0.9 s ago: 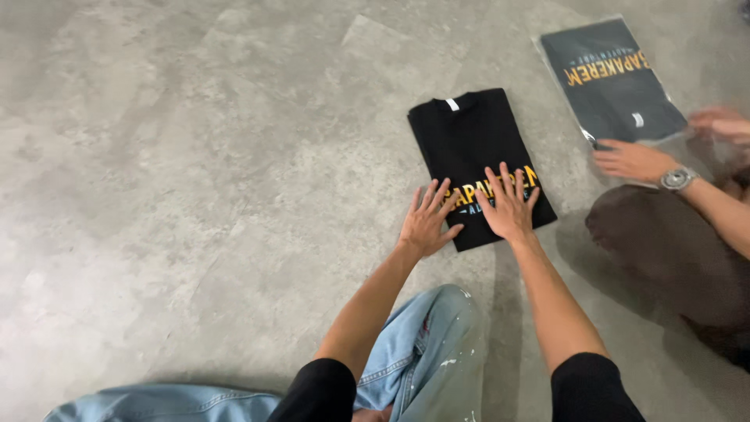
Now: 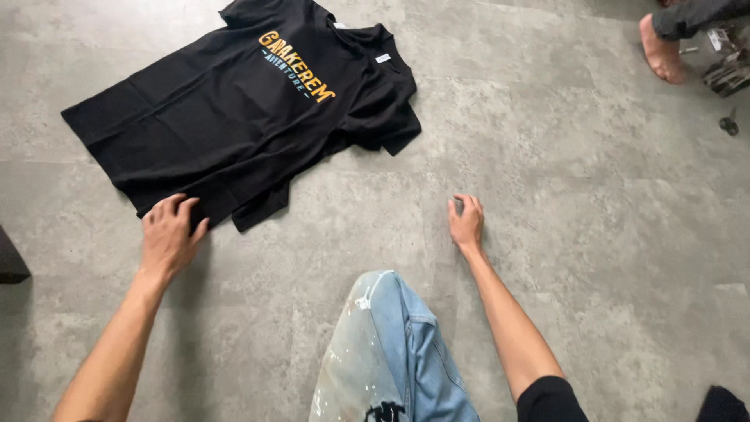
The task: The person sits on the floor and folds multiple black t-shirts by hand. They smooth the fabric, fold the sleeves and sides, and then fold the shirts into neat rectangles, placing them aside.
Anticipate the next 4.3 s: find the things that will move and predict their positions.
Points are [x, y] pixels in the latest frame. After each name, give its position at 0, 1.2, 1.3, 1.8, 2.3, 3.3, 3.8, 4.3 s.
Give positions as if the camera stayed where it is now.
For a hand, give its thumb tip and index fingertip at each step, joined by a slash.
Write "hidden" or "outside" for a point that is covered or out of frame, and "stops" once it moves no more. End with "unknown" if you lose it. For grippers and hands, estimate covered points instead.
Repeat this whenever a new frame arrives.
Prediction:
black t-shirt with yellow lettering and round back print: [248, 111] [423, 23] [510, 81] [580, 265] [565, 284] outside [612, 301] [566, 279]
left hand: [205, 222]/[196, 200] [223, 28]/[230, 30] [328, 78]/[330, 78] [452, 242]/[452, 236] [406, 251]/[413, 243] [536, 225]/[523, 223] [569, 183]/[558, 129] [443, 260]/[442, 234]
right hand: [451, 201]/[454, 196] [739, 30]/[733, 40] outside outside outside outside outside outside

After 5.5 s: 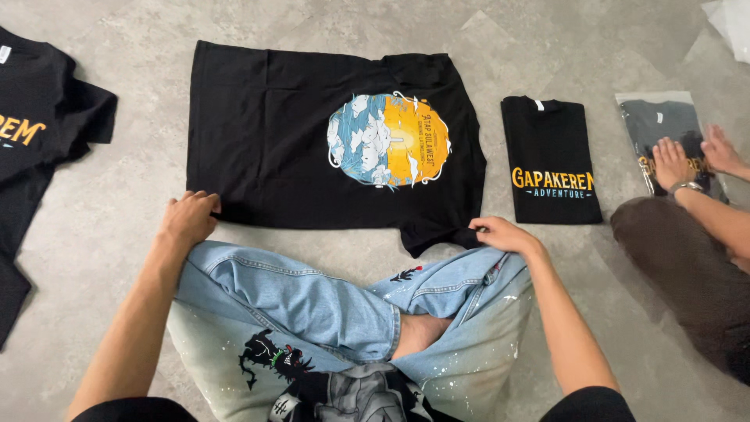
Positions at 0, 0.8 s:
black t-shirt with yellow lettering and round back print: [336, 141] [330, 124]
left hand: [212, 219]/[216, 210] [196, 173]/[178, 153]
right hand: [477, 237]/[466, 233] [478, 183]/[484, 174]

